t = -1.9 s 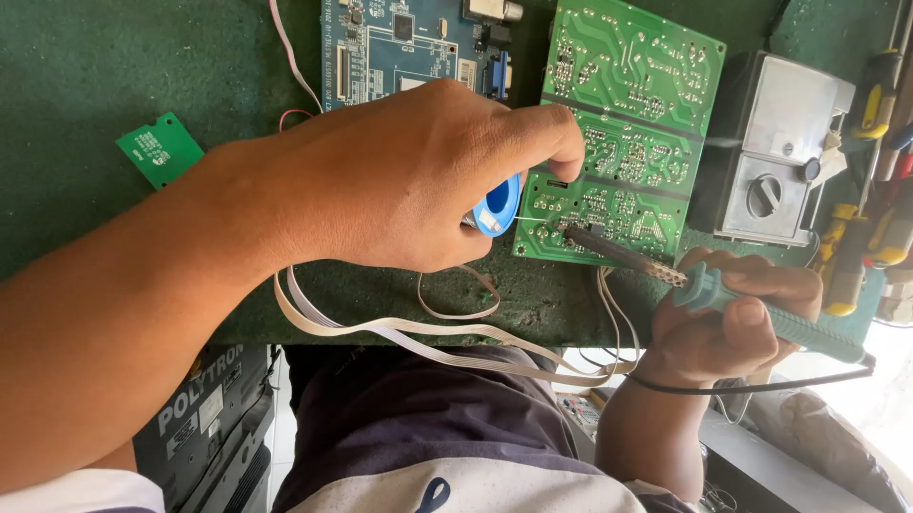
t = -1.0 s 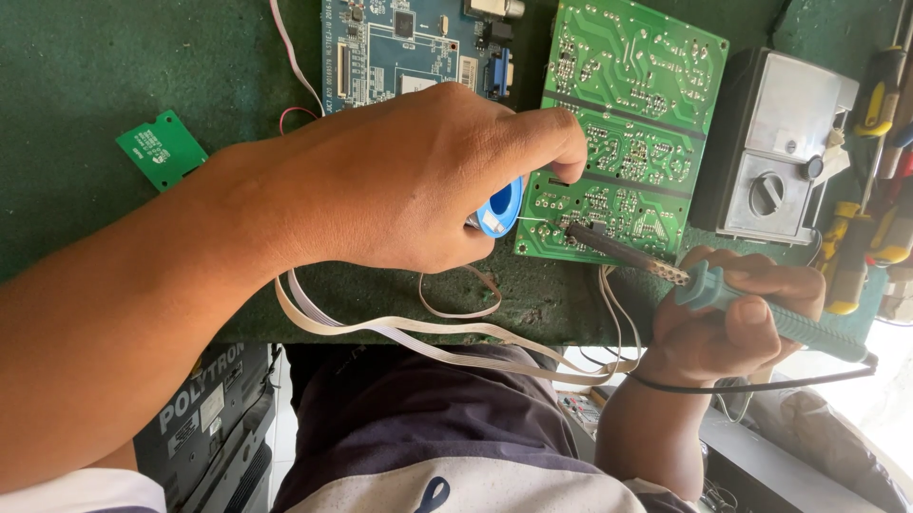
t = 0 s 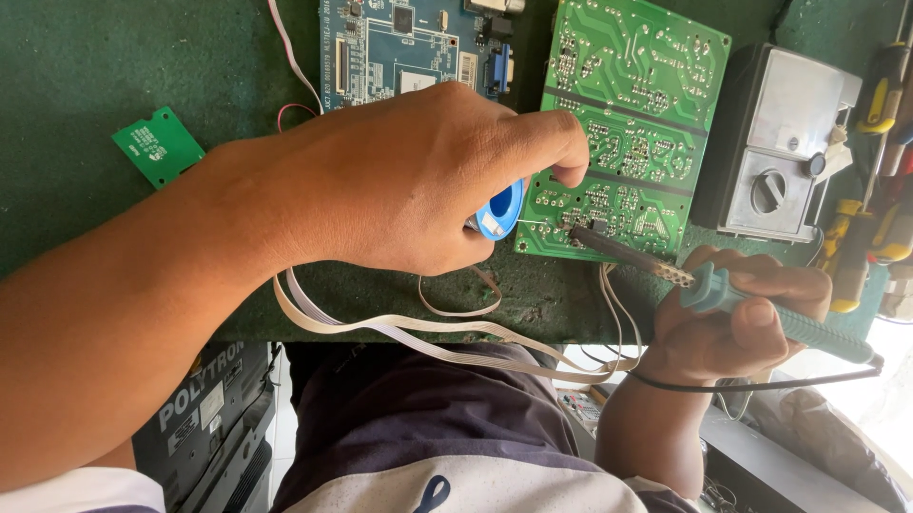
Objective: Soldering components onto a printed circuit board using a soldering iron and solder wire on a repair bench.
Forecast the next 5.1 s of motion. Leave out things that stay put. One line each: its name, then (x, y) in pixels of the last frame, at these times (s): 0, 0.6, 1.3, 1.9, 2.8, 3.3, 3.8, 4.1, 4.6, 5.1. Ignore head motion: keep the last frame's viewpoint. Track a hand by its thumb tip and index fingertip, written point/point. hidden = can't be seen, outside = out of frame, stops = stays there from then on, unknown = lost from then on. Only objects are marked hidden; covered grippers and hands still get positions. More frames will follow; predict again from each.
blue spool of solder wire: (498, 208) (498, 209) (502, 206) (504, 201) (524, 163) (505, 188) (500, 204) (501, 212) (503, 221) (505, 221)
soldering iron with teal handle: (710, 291) (708, 289) (707, 288) (745, 292) (749, 320) (751, 334) (708, 305) (694, 303) stops
left hand: (469, 226)/(558, 179) (472, 221)/(558, 181) (475, 224)/(567, 176) (477, 222)/(571, 169) (549, 216)/(615, 147) (494, 230)/(581, 165) (477, 234)/(567, 168) (477, 237)/(564, 178) (482, 245)/(560, 185) (484, 248)/(566, 184)
right hand: (751, 303)/(756, 288) (751, 301)/(747, 286) (752, 302)/(747, 286) (794, 302)/(788, 291) unknown

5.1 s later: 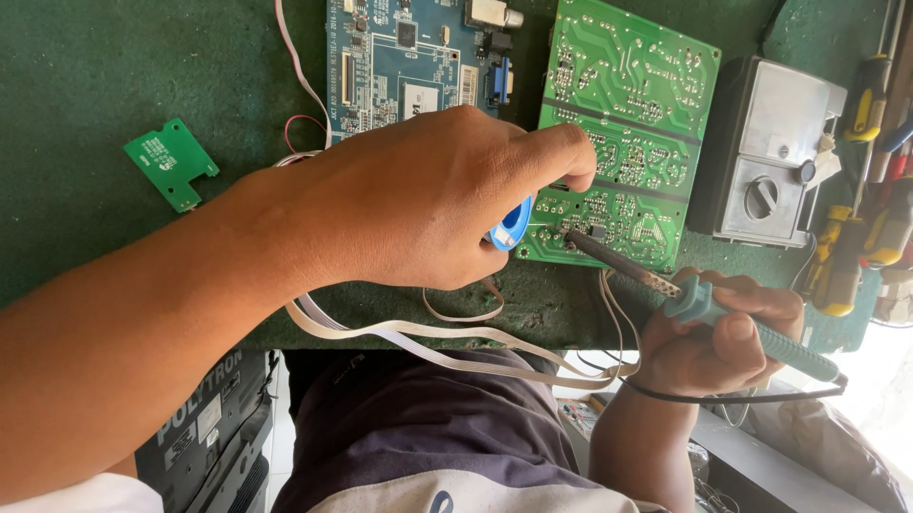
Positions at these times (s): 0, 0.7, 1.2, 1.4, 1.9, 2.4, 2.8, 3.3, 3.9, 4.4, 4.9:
blue spool of solder wire: (511, 222) (509, 219) (509, 225) (509, 225) (510, 226) (510, 224) (509, 206) (479, 153) (507, 336) (480, 306) (480, 306)
soldering iron with teal handle: (692, 301) (702, 301) (695, 301) (696, 302) (694, 301) (706, 302) (755, 308) (770, 382) (787, 469) (798, 478) (813, 511)
left hand: (490, 250)/(570, 186) (482, 241)/(571, 183) (483, 243)/(569, 191) (484, 245)/(568, 192) (485, 250)/(569, 193) (486, 248)/(572, 189) (486, 235)/(579, 177) (531, 186)/(589, 116) (550, 400)/(590, 369) (720, 509)/(684, 457) (747, 417)/(861, 433)
right hand: (735, 316)/(730, 306) (744, 312)/(737, 304) (736, 311)/(728, 306) (737, 311)/(728, 302) (732, 310)/(727, 304) (748, 316)/(740, 305) (812, 337)/(789, 327) outside (817, 498)/(809, 507) (826, 503)/(815, 507) outside

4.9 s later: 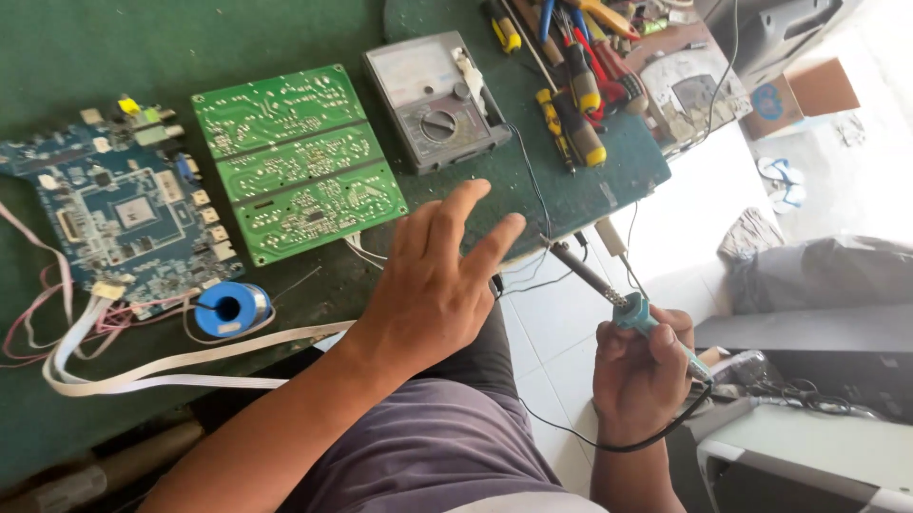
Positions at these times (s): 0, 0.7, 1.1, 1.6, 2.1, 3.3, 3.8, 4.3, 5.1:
blue spool of solder wire: (231, 309) (231, 309) (231, 309) (231, 309) (231, 309) (28, 280) (150, 214) (199, 246) (194, 192)
soldering iron with teal handle: (633, 313) (618, 313) (615, 310) (617, 306) (623, 299) (634, 239) (495, 209) (457, 198) (459, 193)
left hand: (466, 268)/(512, 223) (461, 241)/(486, 204) (463, 223)/(494, 201) (502, 232)/(458, 238) (457, 231)/(454, 209) (36, 287)/(14, 230) (169, 235)/(137, 190) (190, 263)/(160, 188) (183, 207)/(159, 126)
right hand: (659, 328)/(655, 325) (621, 339)/(642, 321) (610, 332)/(631, 334) (630, 329)/(640, 314) (649, 311)/(642, 310) (652, 273)/(647, 256) (514, 231)/(531, 200) (468, 207)/(486, 197) (472, 202)/(487, 197)

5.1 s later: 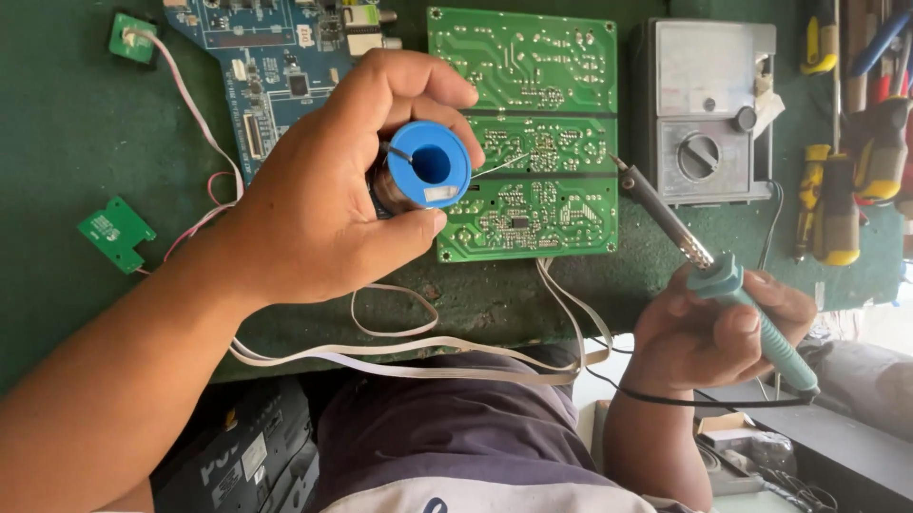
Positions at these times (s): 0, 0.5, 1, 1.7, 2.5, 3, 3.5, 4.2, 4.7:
blue spool of solder wire: (424, 168) (386, 162) (389, 185) (400, 199) (413, 220) stops
soldering iron with teal handle: (718, 279) (710, 269) (699, 277) (704, 283) (693, 299) (648, 306) (633, 306) (628, 306) (626, 309)
left hand: (434, 212)/(460, 102) (397, 208)/(427, 93) (392, 235)/(438, 132) (395, 239)/(455, 153) (403, 261)/(463, 178) (397, 253)/(464, 180) stops
right hand: (752, 317)/(746, 296) (748, 300)/(741, 284) (737, 312)/(740, 288) (750, 311)/(746, 294) (734, 322)/(737, 299) (684, 322)/(688, 309) (667, 320)/(671, 305) (661, 321)/(665, 306) (659, 325)/(663, 310)

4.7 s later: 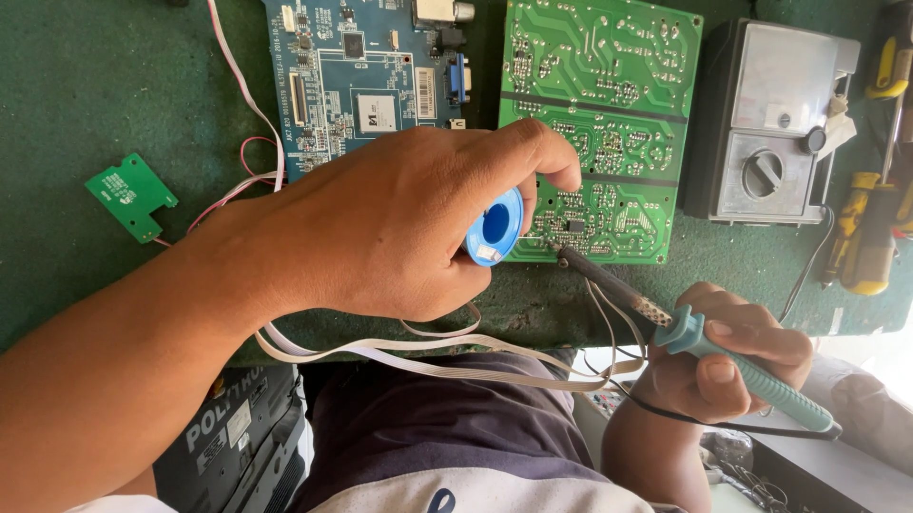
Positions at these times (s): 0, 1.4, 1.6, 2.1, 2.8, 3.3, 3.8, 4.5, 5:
blue spool of solder wire: (492, 225) (495, 224) (495, 228) (496, 221) (503, 225) (506, 211) (505, 196) (490, 193) (475, 197)
soldering iron with teal handle: (682, 332) (687, 332) (682, 330) (682, 329) (710, 333) (765, 327) (785, 312) (755, 281) (746, 306)
left hand: (461, 253)/(558, 185) (469, 255)/(559, 183) (465, 260)/(559, 189) (478, 253)/(565, 179) (486, 260)/(562, 181) (493, 260)/(581, 168) (499, 241)/(568, 139) (485, 245)/(561, 146) (462, 236)/(547, 150)
right hand: (719, 353)/(722, 337) (725, 352)/(727, 341) (721, 351)/(723, 339) (723, 349)/(723, 334) (753, 359)/(752, 341) (805, 361)/(797, 351) (827, 350)/(815, 340) (781, 333)/(790, 302) (761, 364)/(790, 326)

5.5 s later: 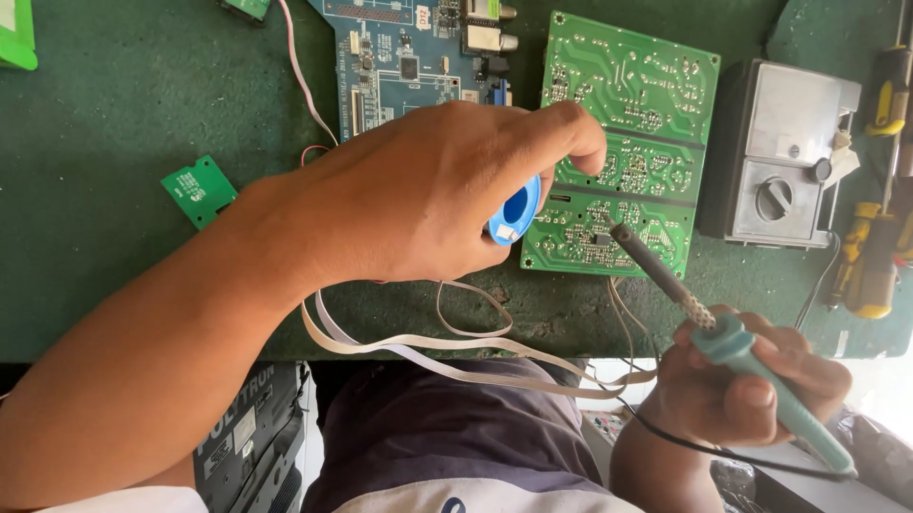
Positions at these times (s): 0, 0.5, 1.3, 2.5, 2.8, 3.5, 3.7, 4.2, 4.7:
soldering iron with teal handle: (722, 339) (676, 333) (662, 326) (658, 327) (660, 328) (671, 330) (669, 330) stops
left hand: (489, 243)/(579, 169) (493, 243)/(579, 166) (492, 241)/(570, 169) (496, 237)/(577, 172) (498, 241)/(582, 170) (508, 252)/(590, 171) (503, 248)/(588, 173) stops
right hand: (755, 377)/(767, 355) (714, 367)/(720, 348) (693, 361)/(700, 337) (689, 362)/(697, 341) (693, 362)/(698, 341) (707, 364)/(710, 343) (703, 364)/(707, 343) (693, 364)/(702, 345) (692, 364)/(700, 346)

